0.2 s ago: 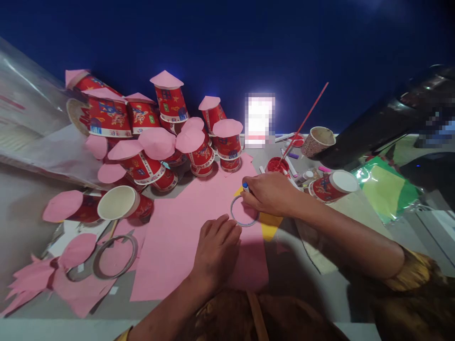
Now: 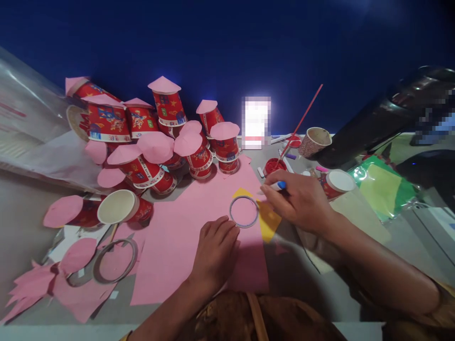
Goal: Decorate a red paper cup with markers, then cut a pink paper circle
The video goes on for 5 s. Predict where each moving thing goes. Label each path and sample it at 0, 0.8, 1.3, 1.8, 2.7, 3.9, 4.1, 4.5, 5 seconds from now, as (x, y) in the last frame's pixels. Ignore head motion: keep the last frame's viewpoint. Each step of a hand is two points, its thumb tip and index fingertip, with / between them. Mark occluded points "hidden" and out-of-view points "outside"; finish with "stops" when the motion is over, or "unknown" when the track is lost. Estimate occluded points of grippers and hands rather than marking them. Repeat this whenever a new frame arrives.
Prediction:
pink paper sheet with traced circle: (199, 256) (199, 256) (199, 256) (199, 256) (199, 256) (222, 256) stops
thin metal bangle ring: (244, 211) (246, 212) (212, 217) (198, 208) hidden hidden (190, 204) stops
white marker with blue end: (274, 187) (286, 204) (285, 204) (276, 198) stops
black-handled scissors: hidden (368, 247) (368, 247) (368, 247) (368, 247) (283, 227) stops
left hand: (233, 237)/(240, 232) (248, 221)/(234, 191) (221, 226)/(193, 195) (207, 217)/(195, 196) unknown
right hand: (262, 187)/(263, 190) (281, 211)/(274, 204) (281, 210)/(274, 204) (277, 215)/(270, 201) (277, 215)/(270, 206) (275, 242)/(281, 238) (276, 246)/(281, 245) (271, 241)/(281, 244) (273, 239)/(279, 246)

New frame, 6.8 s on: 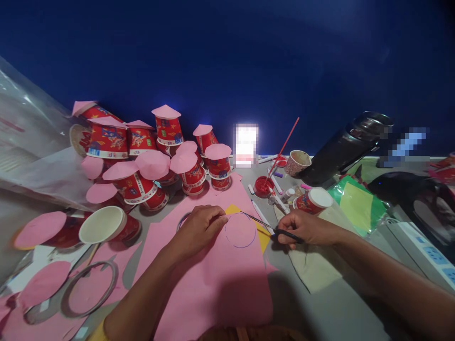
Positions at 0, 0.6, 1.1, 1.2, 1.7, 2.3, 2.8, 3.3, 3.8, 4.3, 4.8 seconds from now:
pink paper sheet with traced circle: (213, 275) (213, 269) (235, 202) (235, 194) (260, 254) (199, 220) (218, 234) stops
black-handled scissors: (275, 230) (282, 225) (317, 230) (312, 241) (334, 240) (302, 203) (296, 286) (291, 296) (286, 303) stops
left hand: (228, 215)/(222, 228) (220, 208)/(218, 219) (178, 170)/(176, 177) (174, 178)/(174, 183) (197, 247)/(191, 240) (171, 268)/(174, 255) (234, 286)/(227, 288) (238, 275)/(229, 251) (237, 269)/(225, 239) (236, 270)/(221, 239) (233, 269)/(213, 238)
right hand: (273, 242)/(288, 248) (288, 239)/(273, 238) (341, 281)/(281, 232) (312, 283)/(276, 235) (310, 247)/(313, 229) (278, 217)/(286, 209) (291, 314)/(287, 310) (291, 314)/(307, 339) (282, 317)/outside stops

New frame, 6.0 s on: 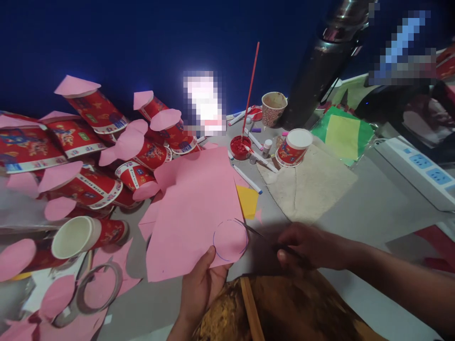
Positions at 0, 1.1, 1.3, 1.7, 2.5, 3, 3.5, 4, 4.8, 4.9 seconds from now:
left hand: (211, 241)/(204, 219) (214, 247)/(210, 223) (214, 249)/(209, 224) (215, 253)/(209, 225) (209, 256)/(209, 228) (210, 261)/(217, 255) (209, 261)/(215, 258) (207, 262)/(217, 258) (205, 263)/(213, 280) (205, 263)/(212, 280)
right hand: (269, 260)/(290, 271) (272, 262)/(291, 266) (273, 262)/(290, 265) (275, 263)/(292, 265) (270, 262)/(291, 267) (270, 267)/(291, 267) (268, 266)/(293, 264) (270, 266)/(294, 260) (267, 260)/(288, 254) (268, 260)/(287, 254)

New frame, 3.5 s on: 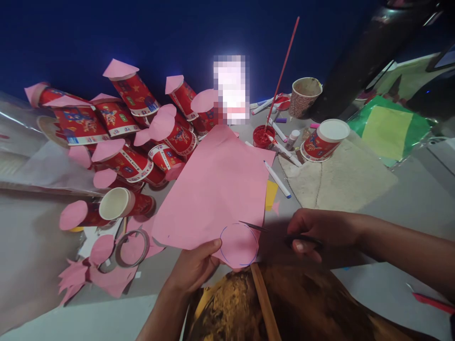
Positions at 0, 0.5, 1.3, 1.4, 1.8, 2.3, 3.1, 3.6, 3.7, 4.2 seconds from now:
black-handled scissors: (284, 237) (284, 237) (280, 233) (281, 232) (277, 228) (274, 225) (270, 223) (269, 224) (267, 224) (268, 239)
left hand: (225, 241)/(230, 239) (224, 242)/(233, 239) (223, 241)/(228, 258) (222, 242)/(227, 258) (221, 242)/(227, 258) (219, 241)/(225, 262) (216, 239)/(222, 265) (216, 241)/(220, 271) (213, 242)/(218, 271) (199, 252)/(189, 292)
right hand: (284, 254)/(309, 257) (286, 254)/(310, 254) (283, 249)/(304, 248) (283, 249)/(303, 247) (280, 244)/(299, 240) (277, 242)/(295, 236) (272, 240)/(289, 237) (274, 241)/(292, 233) (272, 241)/(291, 233) (276, 254)/(297, 255)

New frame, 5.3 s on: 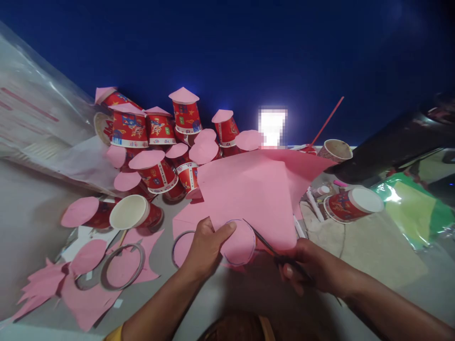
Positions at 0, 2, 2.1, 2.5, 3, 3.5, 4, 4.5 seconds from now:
pink paper sheet with traced circle: (255, 194) (331, 297) (315, 283) (285, 256) (286, 249) (290, 249) (292, 244) (293, 243)
black-handled scissors: (277, 255) hidden (319, 283) (286, 278) (288, 295) stops
left hand: (240, 222)/(236, 223) (289, 273)/(278, 259) (259, 253)/(256, 250) (243, 238)/(240, 233) (245, 239)/(240, 233) (250, 249)/(246, 239) stops

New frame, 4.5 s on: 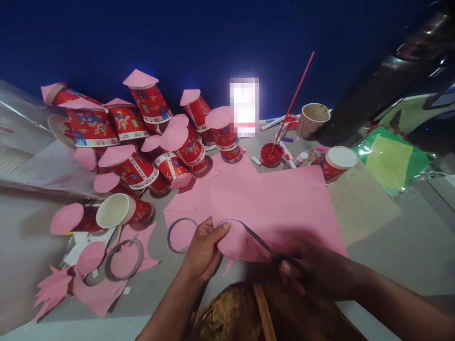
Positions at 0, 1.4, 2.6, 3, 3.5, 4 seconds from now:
black-handled scissors: (274, 255) (272, 251) (267, 244) stops
left hand: (235, 223)/(234, 217) (234, 220)/(231, 215) (228, 216)/(224, 224) (230, 209)/(220, 224) (229, 208)/(222, 222) (229, 211)/(214, 226)
right hand: (272, 270)/(295, 288) (276, 270)/(293, 277) (263, 256)/(284, 268) (266, 252)/(283, 268) (266, 251)/(285, 266) (265, 258)/(284, 267)

